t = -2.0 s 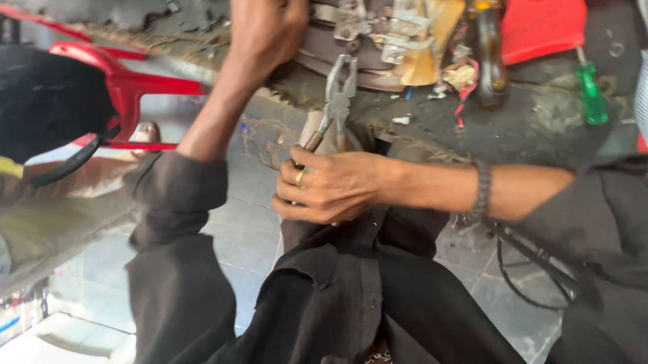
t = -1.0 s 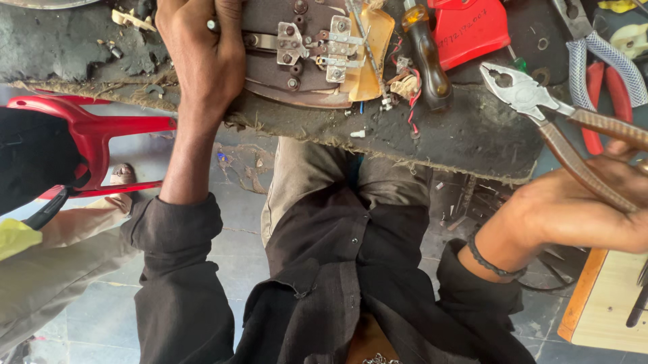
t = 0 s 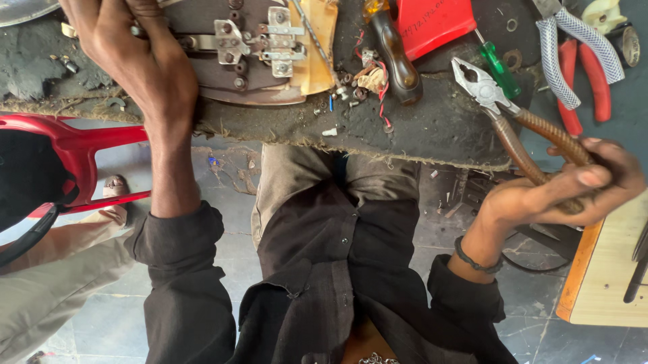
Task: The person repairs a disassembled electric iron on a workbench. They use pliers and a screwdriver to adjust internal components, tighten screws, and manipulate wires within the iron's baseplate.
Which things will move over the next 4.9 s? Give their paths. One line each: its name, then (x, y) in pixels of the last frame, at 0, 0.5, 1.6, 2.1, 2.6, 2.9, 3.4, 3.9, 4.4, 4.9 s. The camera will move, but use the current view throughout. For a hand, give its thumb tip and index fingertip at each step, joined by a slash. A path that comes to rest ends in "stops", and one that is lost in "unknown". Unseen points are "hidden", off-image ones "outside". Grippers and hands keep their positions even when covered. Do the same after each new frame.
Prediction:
brown-handled combination pliers: (503, 111) (480, 96) (480, 109) (481, 111) (571, 109) (350, 182) (237, 159) (230, 161) (231, 152) (239, 155)
electric iron baseplate: (231, 42) (228, 50) (228, 50) (228, 50) (228, 50) (226, 54) (232, 56) (236, 57) (239, 63) (237, 66)
long metal bolt: (314, 40) (314, 40) (350, 49) (394, 10) (386, 25) stops
left hand: outside (152, 40)/(137, 14) (361, 104)/(370, 79) (391, 65)/(412, 24) (191, 38)/(184, 1) (165, 20)/outside (154, 23)/(156, 30) (158, 24)/(163, 33) (165, 35)/(167, 41) (164, 49)/(165, 40)
right hand: (597, 174)/(594, 150) (511, 152)/(560, 124) (536, 148)/(540, 140) (496, 157)/(535, 132) (539, 168)/(552, 142) (333, 226)/(321, 226) (225, 214)/(199, 191) (212, 212)/(191, 183) (217, 195)/(187, 189) (227, 205)/(207, 205)

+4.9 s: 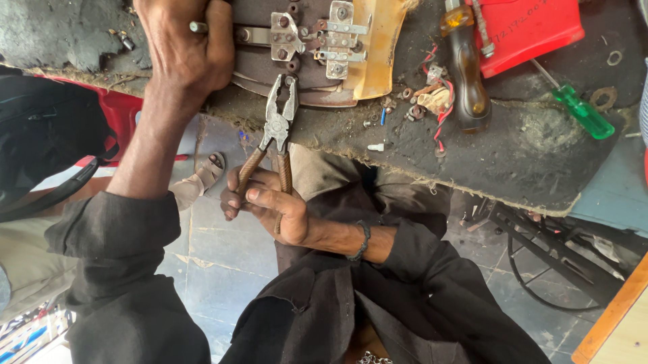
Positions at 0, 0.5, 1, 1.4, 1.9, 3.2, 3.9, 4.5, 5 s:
brown-handled combination pliers: (273, 142) (266, 143) (264, 142) (272, 150) (275, 155) (293, 157) (314, 163) (326, 188) (412, 151)
electric iron baseplate: (285, 39) (281, 44) (286, 47) (287, 54) (282, 60) (293, 53) (291, 64) (290, 45) (293, 30)
left hand: (209, 12)/(211, 1) (207, 14)/(212, 11) (209, 14)/(215, 21) (211, 23)/(215, 29) (205, 36)/(214, 37) (213, 22)/(230, 11) (211, 33)/(233, 9) (206, 22)/(223, 5) (206, 5)/outside
right hand: (255, 194)/(233, 190) (248, 198)/(216, 180) (241, 194)/(209, 173) (250, 188)/(223, 190) (258, 192)/(238, 203) (285, 199)/(257, 208) (325, 197)/(306, 230) (333, 263)/(315, 219) (450, 234)/(467, 148)

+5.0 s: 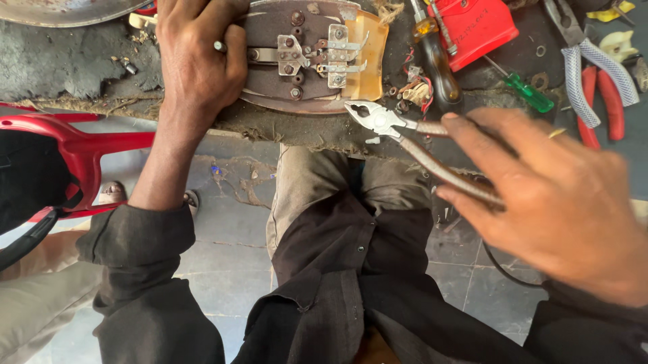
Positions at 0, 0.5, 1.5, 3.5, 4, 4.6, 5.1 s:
brown-handled combination pliers: (405, 131) (385, 73) (307, 73) hidden (532, 139) (528, 144) (510, 139)
electric iron baseplate: (290, 56) (291, 54) (284, 57) (271, 61) (293, 58) stops
left hand: (220, 34)/(238, 21) (221, 30)/(237, 20) (226, 29)/(235, 22) (205, 42)/(218, 27) (316, 99)/(315, 74) (389, 113)/(389, 103) (396, 108)/(394, 94)
right hand: (444, 194)/(447, 120) (390, 108)/(420, 15) (318, 103)/(315, 86) unknown

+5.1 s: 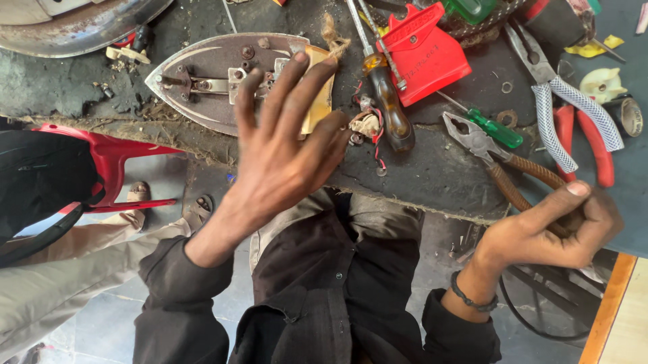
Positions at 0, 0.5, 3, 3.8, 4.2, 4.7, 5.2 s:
left hand: (338, 131)/(333, 118) (244, 42)/(235, 35) (239, 47)/(233, 38) (217, 54)/(256, 40) (225, 47)/(251, 47) (243, 45)/(241, 39) (244, 44)/(224, 37)
right hand: (586, 187)/(572, 191) (575, 187)/(564, 186) (573, 187)/(562, 184) (578, 184)/(570, 180) (581, 184)/(572, 181) (592, 185)/(580, 184) (605, 187)/(593, 186)

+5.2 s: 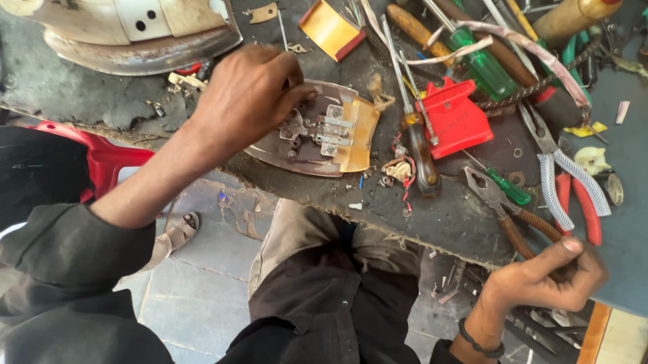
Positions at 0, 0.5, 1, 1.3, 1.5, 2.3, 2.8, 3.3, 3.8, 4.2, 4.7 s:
brown-handled combination pliers: (506, 210) (507, 208) (514, 216) (509, 216) (474, 209) stops
electric iron baseplate: (294, 126) (294, 126) (294, 126) (294, 126) (294, 126) (278, 121) (282, 128) (276, 128) (266, 123) stops
left hand: (308, 90)/(290, 81) (294, 95)/(295, 92) (295, 95)/(283, 91) (280, 100)/(301, 99) (275, 81)/(304, 72) (212, 58)/(224, 42) (217, 57)/(234, 46) (213, 60)/(231, 47) (173, 73)/(198, 38) (135, 100)/(155, 59) (341, 203)/(339, 176)
right hand: (578, 246)/(567, 245) (582, 243)/(571, 244) (595, 253)/(584, 253) (581, 244)/(576, 250) (556, 236)/(563, 233) (311, 89)/(301, 82) (295, 107)/(303, 89) (285, 99)/(290, 92) (404, 184)/(378, 160) (405, 187)/(388, 168) (414, 177)/(424, 165)

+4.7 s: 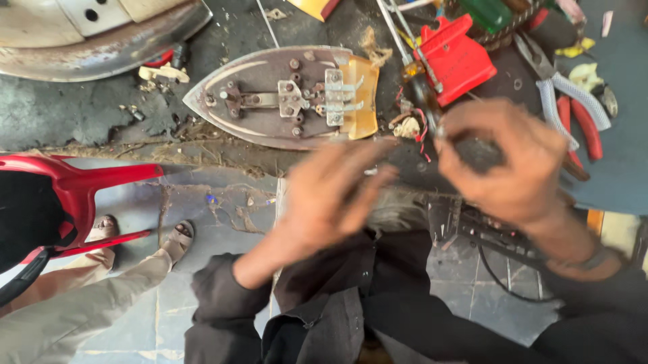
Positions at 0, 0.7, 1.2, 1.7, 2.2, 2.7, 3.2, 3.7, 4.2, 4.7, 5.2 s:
small metal nut: (439, 131) (437, 138) (436, 141) (433, 142) (406, 145) hidden hidden hidden hidden hidden hidden
left hand: (374, 172)/(376, 143) (424, 141)/(426, 128) (264, 128)/(263, 112) (208, 94)/(208, 81) (155, 88)/(150, 71) (125, 102)/(109, 79) (128, 101)/(113, 77) (128, 98)/(115, 77) (128, 97)/(117, 73) (133, 98)/(125, 79) (137, 100)/(127, 80)
right hand: (441, 137)/(454, 124) (438, 140)/(447, 133) (438, 142)/(447, 132) (436, 143)/(446, 134) (402, 143)/(409, 130) (205, 88)/(196, 76) (223, 84)/(212, 74) (203, 95)/(212, 73) (195, 92)/(212, 74) (197, 93)/(211, 73) (193, 87)/(214, 70)

